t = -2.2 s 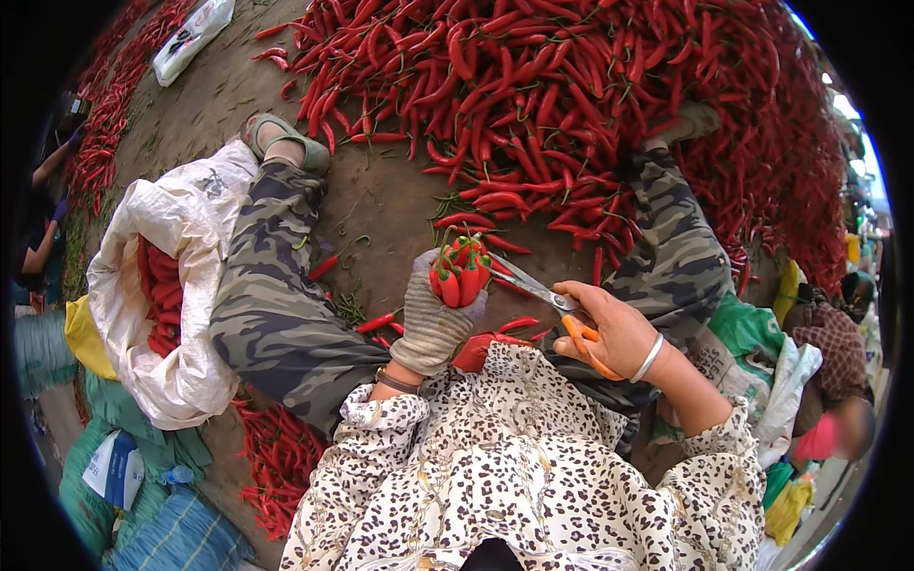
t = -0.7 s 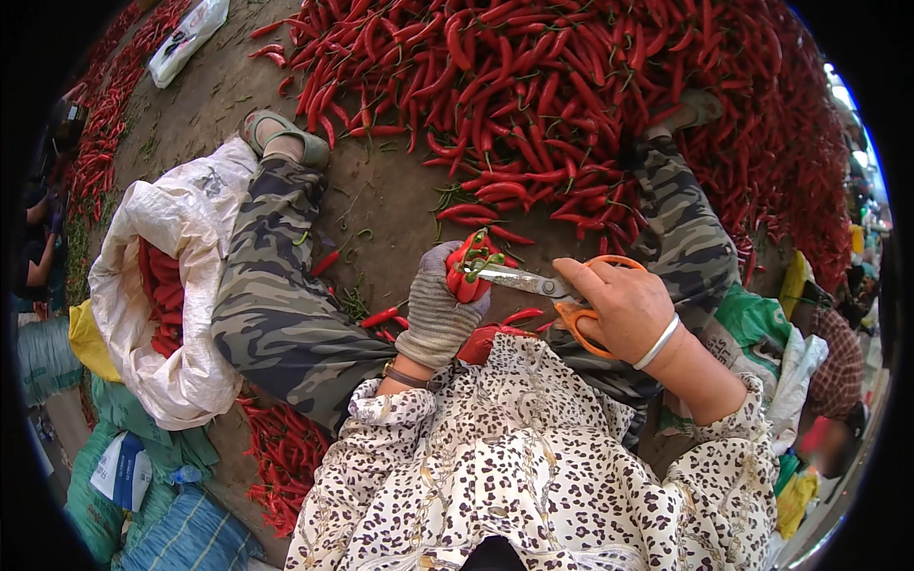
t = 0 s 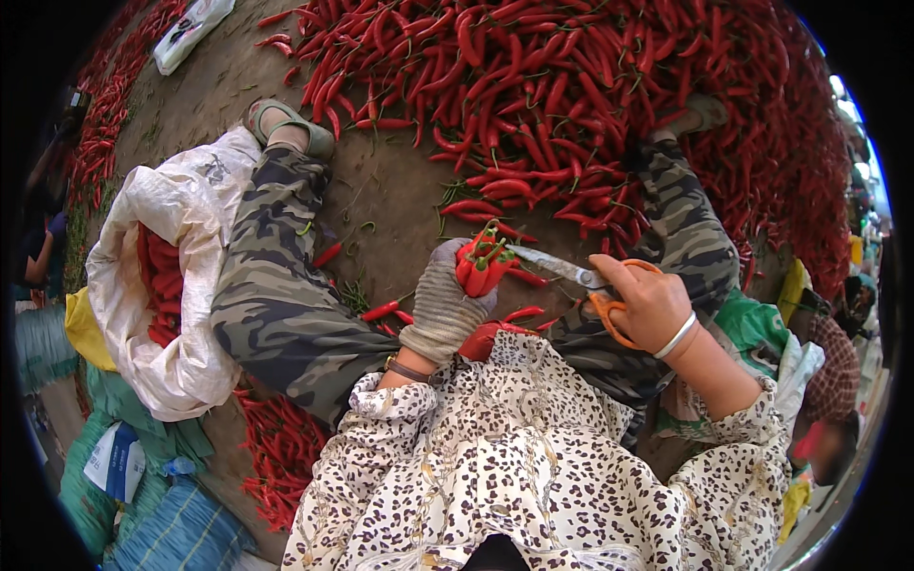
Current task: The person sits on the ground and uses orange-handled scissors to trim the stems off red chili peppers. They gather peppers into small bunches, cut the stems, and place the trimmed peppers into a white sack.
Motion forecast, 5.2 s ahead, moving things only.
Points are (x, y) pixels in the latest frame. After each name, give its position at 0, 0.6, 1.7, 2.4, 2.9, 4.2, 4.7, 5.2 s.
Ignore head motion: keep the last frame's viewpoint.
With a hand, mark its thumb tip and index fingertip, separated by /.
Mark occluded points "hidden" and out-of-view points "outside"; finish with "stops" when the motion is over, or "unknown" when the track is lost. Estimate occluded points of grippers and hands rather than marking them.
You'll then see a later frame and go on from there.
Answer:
orange-handled scissors: (594, 283) (576, 308) (580, 264) (579, 238) (584, 222) (507, 100) stops
bunch of red chili peppers: (481, 267) (485, 267) (442, 254) hidden hidden hidden hidden hidden
loose handful of red chili peppers: hidden hidden hidden hidden hidden (659, 49) (645, 55) (602, 97)
left hand: (494, 283)/(468, 243) (491, 280)/(473, 247) (473, 274)/(426, 231) (154, 265)/(134, 254) (498, 315)/(495, 297) (515, 298)/(511, 281) (500, 297)/(495, 282) (499, 284)/(499, 269)
right hand: (598, 306)/(598, 266) (570, 351)/(575, 292) (575, 263)/(565, 261) (566, 258)/(571, 243) (563, 236)/(574, 219) (639, 50)/(678, 54) (620, 66)/(649, 66) (582, 120)/(619, 112)

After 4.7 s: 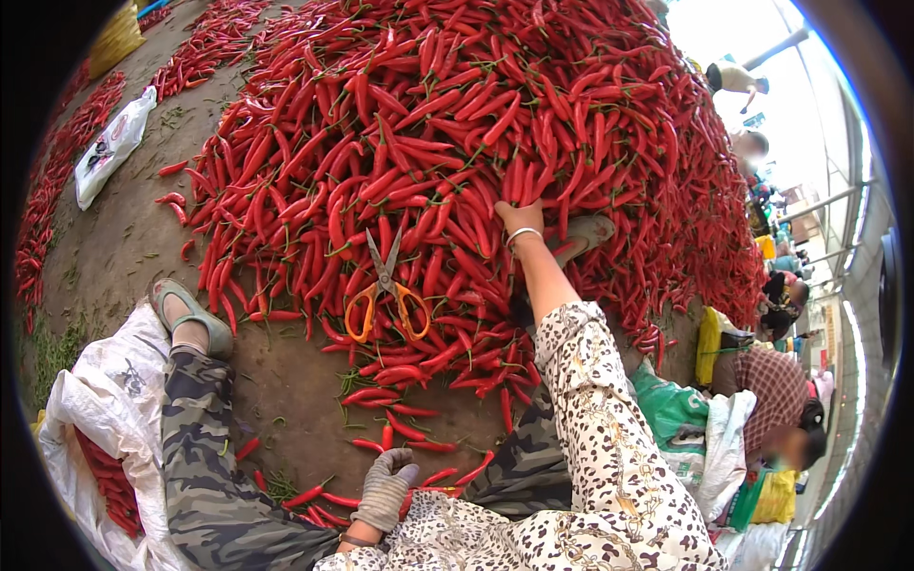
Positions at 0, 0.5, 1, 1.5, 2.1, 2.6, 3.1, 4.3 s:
loose handful of red chili peppers: (523, 183) (481, 251) (452, 298) (468, 318) hidden hidden hidden hidden
bunch of red chili peppers: hidden hidden hidden hidden (371, 449) (390, 451) (424, 466) (382, 458)
left hand: (415, 467)/(408, 452) (411, 458)/(408, 442) (411, 455)/(406, 441) (405, 454)/(397, 437) (379, 438)/(377, 423) (422, 455)/(426, 449) (439, 465)/(442, 452) (380, 438)/(396, 428)
right hand: (498, 204)/(528, 192) (463, 281)/(499, 261) (469, 329)/(477, 298) (492, 334)/(494, 337) (403, 457)/(397, 446) (426, 403)/(424, 391) (338, 411)/(341, 382) (412, 458)/(399, 444)

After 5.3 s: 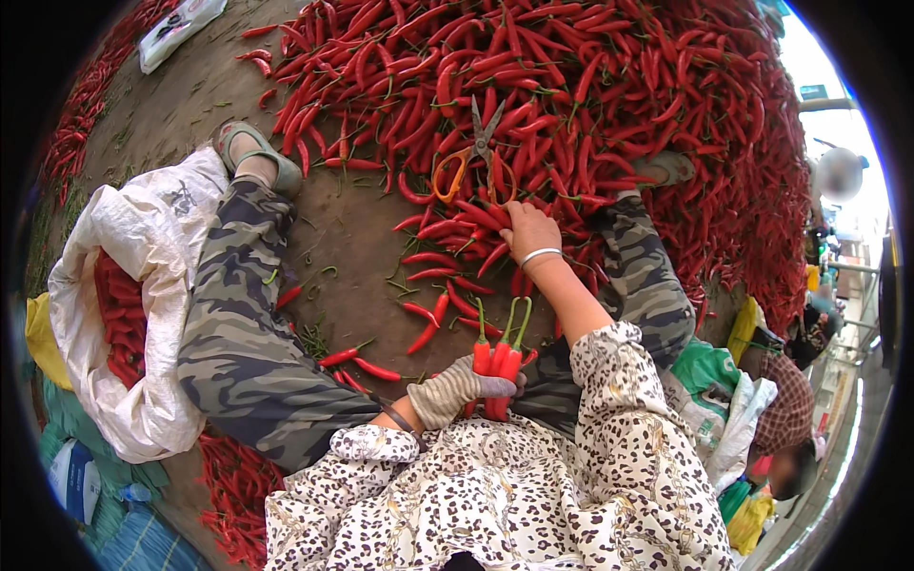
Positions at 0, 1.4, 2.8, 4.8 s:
bunch of red chili peppers: (494, 371) (426, 297) (441, 317) (424, 309)
left hand: (515, 386)/(520, 372) (453, 307)/(423, 283) (456, 322)/(465, 309) (438, 304)/(429, 282)
right hand: (503, 227)/(511, 206) (507, 245)/(511, 239) (462, 297)/(458, 288) (477, 321)/(477, 301)

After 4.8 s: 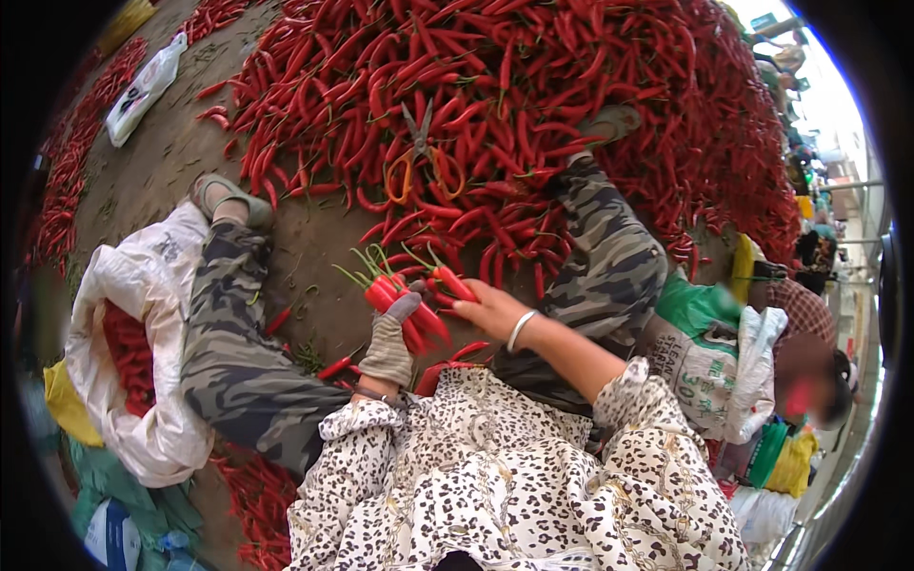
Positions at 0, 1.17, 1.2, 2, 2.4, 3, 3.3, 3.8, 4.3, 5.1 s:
bunch of red chili peppers: (400, 304) (387, 335) (390, 334) (410, 342) (410, 360) (385, 347) (384, 345) (364, 331) (277, 360) (327, 328)
left hand: (410, 296)/(401, 279) (390, 332)/(402, 293) (396, 333)/(407, 292) (443, 351)/(430, 313) (467, 372)/(456, 334) (421, 355)/(419, 327) (417, 347)/(416, 325) (376, 341)/(386, 313) (278, 372)/(273, 317) (371, 342)/(334, 300)
right hand: (453, 306)/(453, 289) (427, 325)/(410, 301) (430, 326)/(415, 306) (423, 309)/(414, 305) (427, 320)/(415, 309) (382, 287)/(382, 294) (373, 274)/(356, 288) (393, 302)/(385, 274) (432, 296)/(431, 289) (427, 195)/(434, 178)

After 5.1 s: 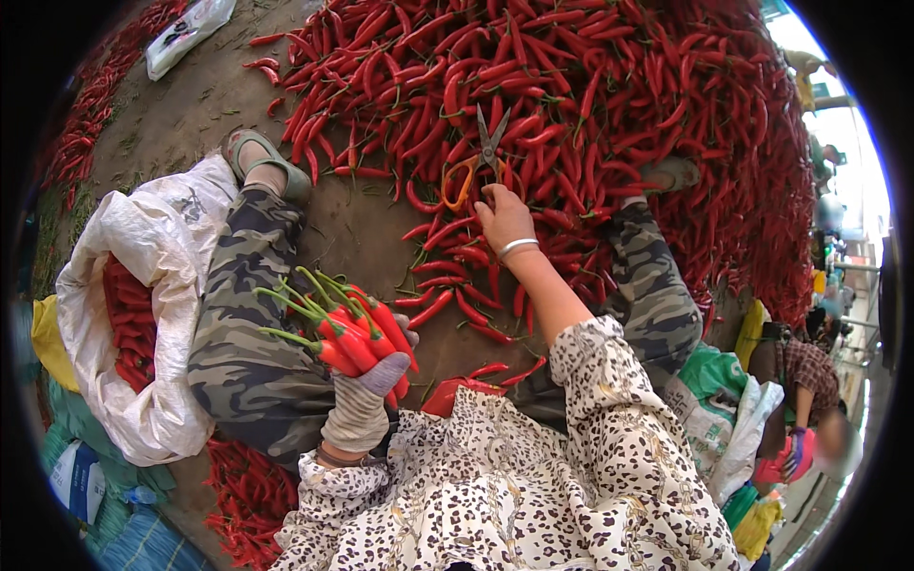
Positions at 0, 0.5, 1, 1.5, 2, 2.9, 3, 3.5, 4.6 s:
orange-handled scissors: (487, 160) (486, 163) (508, 204) (613, 234) (555, 329) (465, 420) (477, 411) (498, 394) (524, 380)
bunch of red chili peppers: (360, 337) (378, 338) (368, 327) (366, 317) (375, 317) (343, 328) (349, 325) (374, 327) (400, 350)
left hand: (407, 362)/(371, 306) (420, 364)/(390, 308) (405, 343)/(379, 301) (402, 332)/(373, 292) (410, 335)/(375, 290) (376, 335)/(348, 286) (391, 339)/(356, 286) (418, 345)/(366, 290) (431, 387)/(400, 306)
right hand: (478, 206)/(489, 190) (452, 190)/(483, 174) (504, 230)/(509, 216) (582, 269)/(591, 253) (545, 365)/(530, 322) (482, 426)/(474, 383) (490, 427)/(470, 378) (492, 417)/(493, 358) (515, 406)/(518, 342)

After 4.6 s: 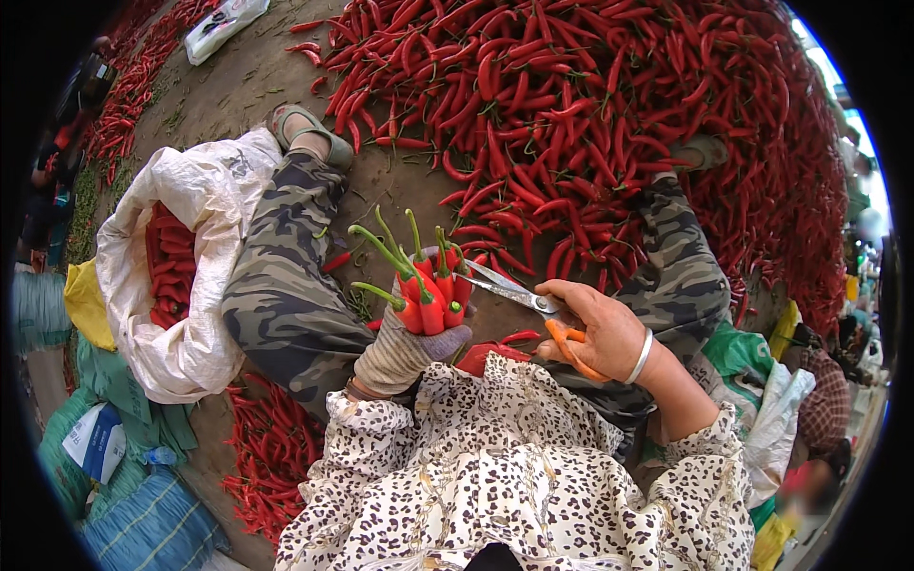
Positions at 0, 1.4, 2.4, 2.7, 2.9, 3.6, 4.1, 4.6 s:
orange-handled scissors: (547, 310) (544, 321) (537, 296) (541, 317) (540, 327) (538, 326) (535, 331) (542, 315)
bunch of red chili peppers: (431, 295) (444, 296) (440, 294) (433, 291) (433, 286) (432, 278) (444, 282) (450, 282)
left hand: (459, 334)/(434, 255) (469, 327)/(442, 276) (471, 324)/(439, 271) (468, 318)/(435, 266) (463, 308)/(434, 263) (461, 300)/(430, 261) (460, 304)/(433, 262) (468, 302)/(439, 264)
right hand: (541, 353)/(546, 290) (539, 360)/(547, 302) (528, 333)/(541, 280) (538, 353)/(545, 302) (536, 372)/(542, 308) (533, 365)/(543, 306) (532, 357)/(540, 305) (534, 357)/(548, 292)

